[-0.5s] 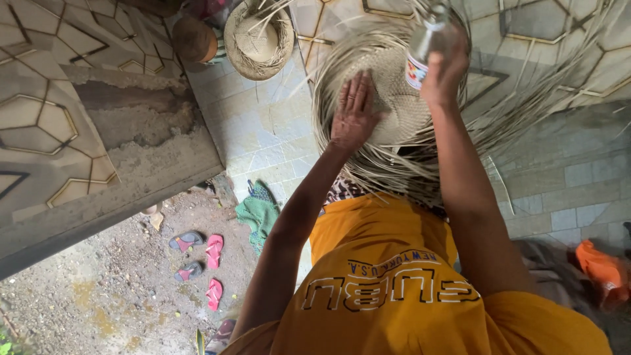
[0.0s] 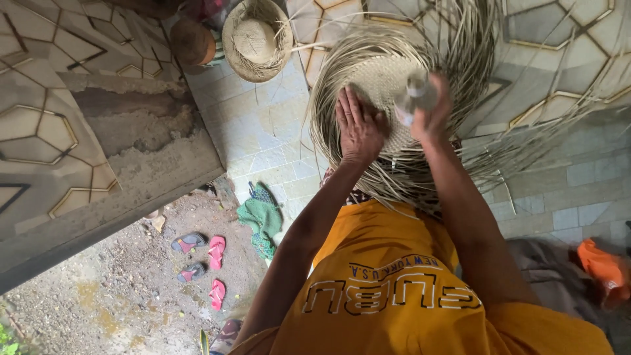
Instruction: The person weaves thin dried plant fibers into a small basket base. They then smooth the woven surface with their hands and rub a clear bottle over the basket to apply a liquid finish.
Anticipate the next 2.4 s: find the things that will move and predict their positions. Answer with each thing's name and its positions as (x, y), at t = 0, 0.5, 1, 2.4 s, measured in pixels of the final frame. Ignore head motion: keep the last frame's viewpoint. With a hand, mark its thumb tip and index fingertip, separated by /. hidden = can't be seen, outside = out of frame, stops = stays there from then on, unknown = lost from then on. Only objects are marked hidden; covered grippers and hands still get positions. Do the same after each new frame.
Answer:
clear glass bottle with label: (414, 99) (416, 130) (402, 113) (416, 114)
left hand: (381, 113)/(357, 90) (386, 120)/(368, 95) stops
right hand: (420, 111)/(425, 76) (417, 144)/(420, 105) (403, 120)/(409, 92) (423, 118)/(425, 89)

